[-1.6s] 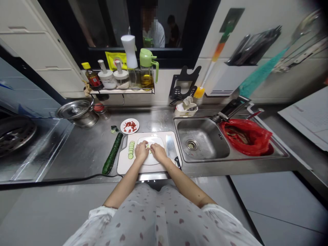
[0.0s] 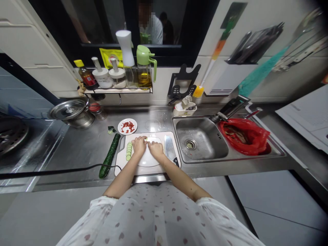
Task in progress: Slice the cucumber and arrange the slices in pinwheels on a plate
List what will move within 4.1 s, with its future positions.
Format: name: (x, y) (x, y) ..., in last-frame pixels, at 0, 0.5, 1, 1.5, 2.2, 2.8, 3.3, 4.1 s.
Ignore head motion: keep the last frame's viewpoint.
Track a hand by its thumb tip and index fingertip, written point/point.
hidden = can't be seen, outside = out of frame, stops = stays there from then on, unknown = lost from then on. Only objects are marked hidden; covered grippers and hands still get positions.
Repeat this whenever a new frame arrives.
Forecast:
thin cucumber slice: (128, 158) (128, 158) (128, 158) (128, 158) (127, 159) (127, 160) (125, 161) (141, 154)
left hand: (146, 141)/(147, 138) (146, 141)/(147, 138) (146, 141)/(147, 138) (145, 141)/(146, 139) (132, 154)/(131, 152) (129, 159)/(125, 158) (128, 159)/(125, 158) (140, 154)/(138, 151)
right hand: (151, 145)/(150, 144) (149, 145)/(149, 144) (149, 145)/(149, 144) (149, 145)/(149, 145) (156, 154)/(155, 151) (159, 157)/(157, 154) (159, 157)/(157, 155) (148, 152)/(147, 149)

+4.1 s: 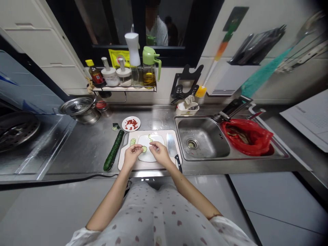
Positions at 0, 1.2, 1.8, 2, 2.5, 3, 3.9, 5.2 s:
thin cucumber slice: (144, 149) (149, 144) (149, 142) (150, 141) (150, 141) (149, 146) (151, 140) (151, 140)
left hand: (143, 148)/(142, 146) (149, 146)/(147, 145) (150, 144)/(145, 141) (150, 144)/(146, 140) (150, 144)/(147, 140) (151, 147)/(148, 143) (148, 139)/(148, 138) (149, 138)/(148, 138)
right hand: (151, 147)/(150, 144) (153, 146)/(151, 147) (151, 146)/(151, 147) (150, 145)/(151, 147) (150, 144)/(152, 147) (153, 145)/(154, 146) (153, 137)/(152, 137) (154, 137)/(154, 136)

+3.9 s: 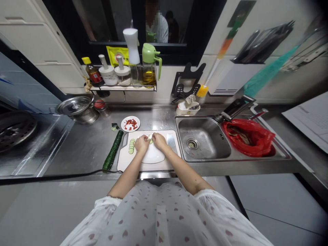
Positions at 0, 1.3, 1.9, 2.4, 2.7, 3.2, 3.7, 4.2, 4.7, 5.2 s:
left hand: (148, 140)/(148, 139) (149, 138)/(147, 138) (149, 139)/(148, 138) (149, 139)/(148, 138) (149, 139)/(148, 138) (149, 139)/(148, 138) (149, 138)/(148, 139) (142, 141)/(142, 141) (128, 154)/(126, 152) (131, 153)/(128, 152)
right hand: (153, 137)/(152, 137) (154, 137)/(154, 136) (154, 139)/(153, 138) (154, 139)/(153, 138) (154, 139)/(153, 139) (159, 143)/(157, 144) (160, 146)/(159, 146) (160, 149)/(158, 149) (160, 155)/(158, 155) (161, 157)/(159, 158)

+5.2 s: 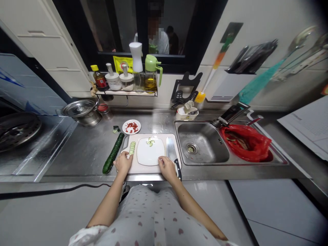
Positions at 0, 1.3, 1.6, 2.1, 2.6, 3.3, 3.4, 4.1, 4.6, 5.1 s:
thin cucumber slice: (130, 154) (150, 154) (149, 154) (149, 150) (151, 152) (157, 152) (156, 152) (158, 151) (159, 149) (159, 149)
left hand: (131, 155)/(128, 154) (147, 152)/(146, 153) (148, 151)/(148, 150) (150, 152)/(147, 145) (152, 154)/(149, 146) (154, 152)/(155, 149) (155, 152)/(155, 151) (156, 152)/(156, 150) (157, 150)/(158, 148) (158, 149)/(158, 148)
right hand: (160, 159)/(158, 160) (153, 152)/(151, 154) (152, 153)/(149, 154) (153, 153)/(151, 154) (154, 154)/(153, 156) (159, 153)/(159, 155) (159, 153)/(159, 155) (160, 155)/(160, 157) (160, 154)/(160, 153) (162, 156)/(161, 153)

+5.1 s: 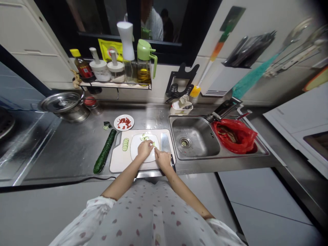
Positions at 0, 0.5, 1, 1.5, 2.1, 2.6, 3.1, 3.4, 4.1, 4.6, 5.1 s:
left hand: (152, 145)/(152, 144) (153, 145)/(152, 144) (152, 145)/(152, 143) (152, 145)/(152, 143) (152, 145)/(152, 143) (152, 145)/(152, 143) (152, 145)/(152, 143) (153, 145)/(152, 143) (143, 153)/(142, 151) (124, 152)/(123, 149) (125, 149)/(122, 149)
right hand: (156, 152)/(155, 149) (156, 152)/(155, 148) (156, 150)/(156, 148) (156, 150)/(156, 148) (156, 149)/(156, 149) (155, 149)/(156, 148) (156, 150)/(156, 149) (156, 149)/(157, 146) (158, 152)/(157, 150) (153, 157)/(152, 155) (151, 158)/(149, 156)

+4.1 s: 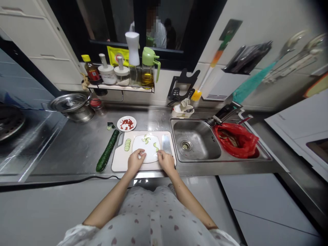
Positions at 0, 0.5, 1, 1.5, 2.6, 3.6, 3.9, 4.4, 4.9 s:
thin cucumber slice: (127, 149) (127, 149) (126, 148) (123, 149) (147, 151) (143, 148) (143, 147) (144, 147) (151, 143)
left hand: (144, 153)/(144, 151) (126, 152)/(125, 150) (127, 149)/(124, 149) (125, 149)/(125, 147) (144, 148)/(142, 147) (145, 149)/(143, 143) (145, 150)/(142, 140) (146, 151)/(146, 143) (150, 145)/(149, 143)
right hand: (159, 153)/(159, 151) (155, 157)/(153, 156) (152, 159)/(150, 156) (152, 158)/(150, 157) (148, 148)/(148, 149) (146, 150)/(145, 151) (147, 150)/(146, 151) (149, 149)/(148, 151) (154, 143)/(153, 144)

